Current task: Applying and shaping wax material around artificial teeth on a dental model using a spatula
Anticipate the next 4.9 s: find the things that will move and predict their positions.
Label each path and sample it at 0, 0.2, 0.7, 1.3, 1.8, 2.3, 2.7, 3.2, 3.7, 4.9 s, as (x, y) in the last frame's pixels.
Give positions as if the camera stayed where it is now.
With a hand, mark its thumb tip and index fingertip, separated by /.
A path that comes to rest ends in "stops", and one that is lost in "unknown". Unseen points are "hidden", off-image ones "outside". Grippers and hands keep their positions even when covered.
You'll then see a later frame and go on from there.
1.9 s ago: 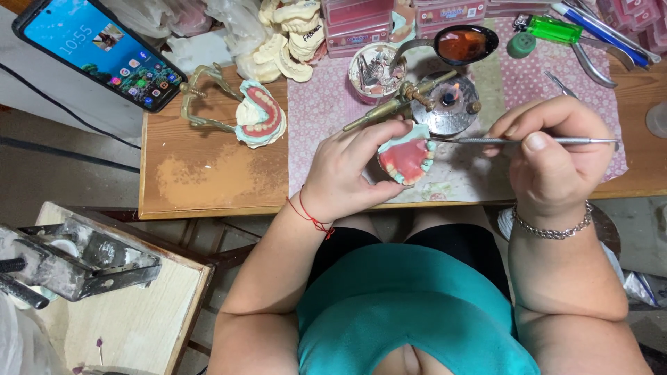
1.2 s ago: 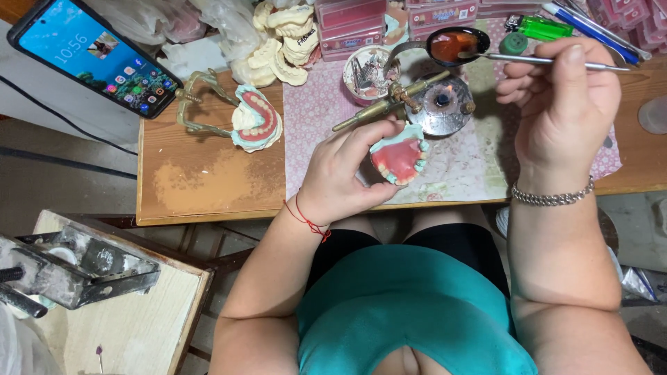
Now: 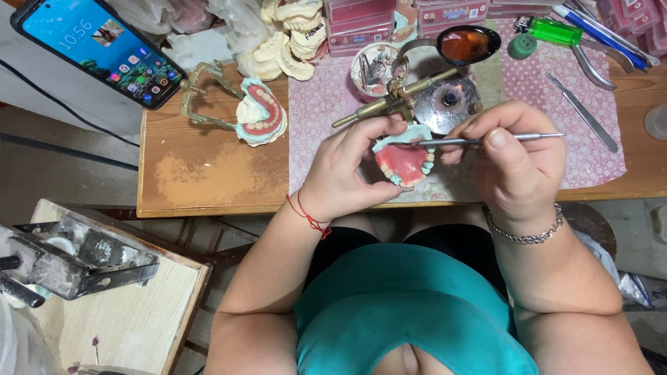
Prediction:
upper denture model on brass articulator arm: (403, 156) (403, 156) (404, 155) (402, 148) (402, 148) (402, 149) (401, 148) (402, 148) (402, 148) (400, 141)
metal wax spatula: (477, 141) (484, 142) (505, 144) (547, 59) (517, 102) (496, 130) (509, 127) (518, 131) (518, 130) (593, 86)
left hand: (407, 183)/(397, 127) (403, 182)/(396, 129) (407, 181)/(397, 128) (407, 171)/(394, 120) (405, 172)/(395, 120) (405, 173)/(395, 122) (404, 171)/(394, 122) (402, 171)/(394, 122) (397, 170)/(395, 122) (400, 177)/(384, 122)
right hand: (488, 132)/(472, 132) (491, 133)/(478, 134) (508, 136)/(493, 135) (571, 40)/(542, 49) (551, 82)/(519, 92) (508, 120)/(495, 120) (528, 115)/(510, 118) (533, 120)/(514, 122) (532, 119)/(518, 118) (625, 87)/(588, 68)

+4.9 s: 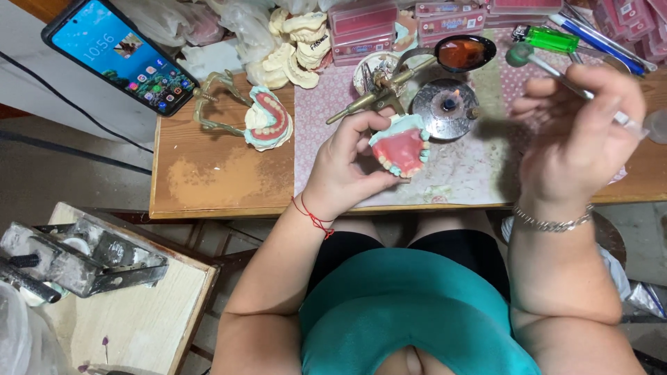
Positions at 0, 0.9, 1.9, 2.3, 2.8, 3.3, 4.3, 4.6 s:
upper denture model on brass articulator arm: (400, 146) (434, 165) (411, 122) (408, 118) (404, 115) (403, 116) (403, 128) (404, 131)
metal wax spatula: (584, 92) (480, 124) (542, 75) (539, 88) (487, 167) (485, 180) (543, 73) (538, 97)
left hand: (401, 180)/(385, 128) (388, 176)/(361, 135) (395, 158)/(372, 126) (394, 156)/(371, 125) (395, 156)/(366, 126) (387, 156)/(362, 120) (375, 147)/(361, 121) (376, 148)/(361, 122)
right hand: (613, 92)/(579, 75) (426, 205)/(476, 142) (555, 66)/(537, 61) (551, 83)/(531, 78) (491, 171)/(482, 159) (490, 187)/(481, 174) (547, 61)/(533, 62) (555, 90)/(537, 86)

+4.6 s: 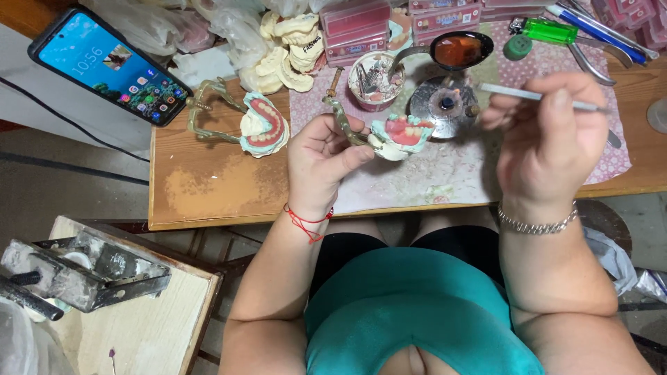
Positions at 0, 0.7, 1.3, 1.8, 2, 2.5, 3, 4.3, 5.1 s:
upper denture model on brass articulator arm: (401, 135) (396, 142) (394, 143) (392, 144) (392, 144) (391, 144) (389, 145) (392, 153) (389, 153)
metal wax spatula: (537, 98) (483, 170) (482, 171) (497, 165) (505, 158) (558, 127) (544, 57) (528, 128) (509, 127)
left hand: (373, 154)/(357, 128) (368, 148)/(356, 130) (364, 143)/(356, 127) (360, 139)/(354, 127) (360, 140)/(354, 128) (359, 138)/(355, 126) (354, 131)/(361, 125) stops
right hand: (554, 90)/(535, 86) (491, 177)/(482, 163) (488, 178)/(479, 166) (501, 171)/(493, 158) (509, 162)/(502, 149) (540, 124)/(532, 116) (547, 42)/(540, 48) (521, 127)/(517, 112) (516, 123)/(502, 116)

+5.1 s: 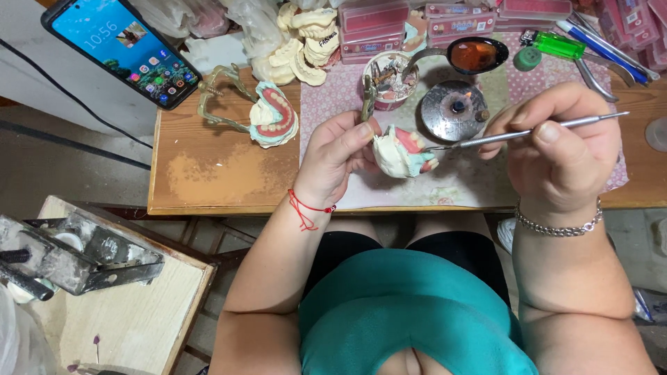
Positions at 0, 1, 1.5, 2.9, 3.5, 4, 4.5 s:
upper denture model on brass articulator arm: (401, 152) (397, 146) (414, 159) (439, 188) (429, 173) (420, 146) (420, 148)
metal wax spatula: (526, 132) (460, 150) (476, 147) (481, 156) (547, 129) (553, 81) (550, 81)
left hand: (370, 129)/(381, 126) (357, 123)/(370, 122) (376, 136)/(393, 136) (418, 207)/(426, 150) (406, 183)/(416, 159) (406, 172)/(398, 140) (403, 170)/(400, 141)
right hand: (534, 129)/(520, 122) (440, 205)/(450, 162) (409, 188)/(470, 170) (461, 213)/(487, 172) (512, 155)/(544, 119) (560, 74)/(537, 67) (558, 68)/(536, 67)

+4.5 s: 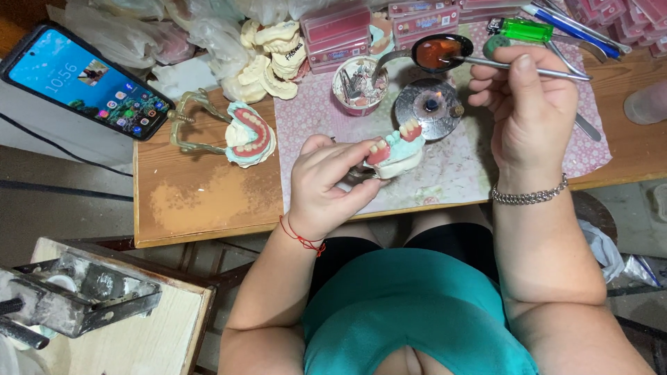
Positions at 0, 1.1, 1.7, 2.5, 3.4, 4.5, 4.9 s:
metal wax spatula: (516, 68) (479, 193) (464, 193) (476, 191) (534, 69) (509, 160) (522, 163)
left hand: (381, 174)/(373, 146) (383, 176)/(375, 146) (386, 180)/(375, 144) (385, 181)/(373, 146) (382, 186)/(369, 146) (381, 196)/(370, 154) (381, 196)/(369, 154)
right hand: (521, 55)/(501, 55) (473, 200)/(458, 182) (448, 195)/(437, 174) (462, 192)/(447, 174) (538, 57)/(527, 57) (516, 159)/(496, 150) (523, 161)/(507, 155)

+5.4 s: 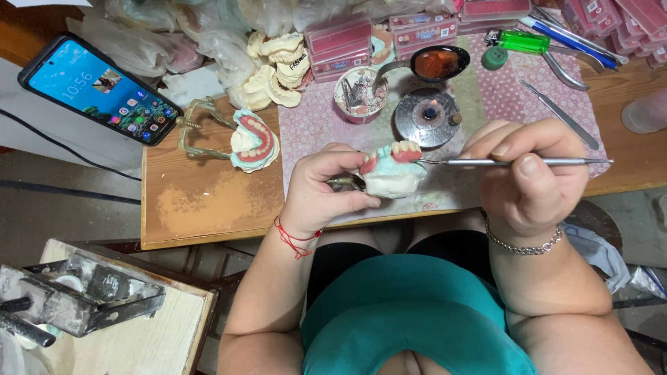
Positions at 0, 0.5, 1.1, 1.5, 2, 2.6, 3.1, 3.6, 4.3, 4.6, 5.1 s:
upper denture model on brass articulator arm: (392, 171) (394, 170) (395, 171) (393, 168) (391, 166) (389, 176) (388, 163) (373, 155) (381, 155) stops
metal wax spatula: (513, 161) (505, 158) (497, 158) (480, 202) (513, 169) (445, 154) (457, 148) (476, 150) (511, 85) (524, 101) (475, 178)
left hand: (377, 205)/(369, 162) (377, 206)/(368, 162) (379, 203)/(371, 163) (381, 200)/(372, 159) (375, 202)/(367, 160) (377, 211)/(368, 176) (398, 190)/(356, 124) (388, 176)/(349, 122) (374, 167)/(364, 135) stops
right hand: (521, 162)/(504, 156) (518, 156)/(500, 150) (514, 155)/(493, 150) (471, 211)/(453, 188) (522, 171)/(503, 164) (404, 210)/(443, 178) (404, 194)/(449, 176) (423, 168)/(449, 148) (514, 71)/(505, 75) (532, 89)/(521, 88) (475, 182)/(470, 169)

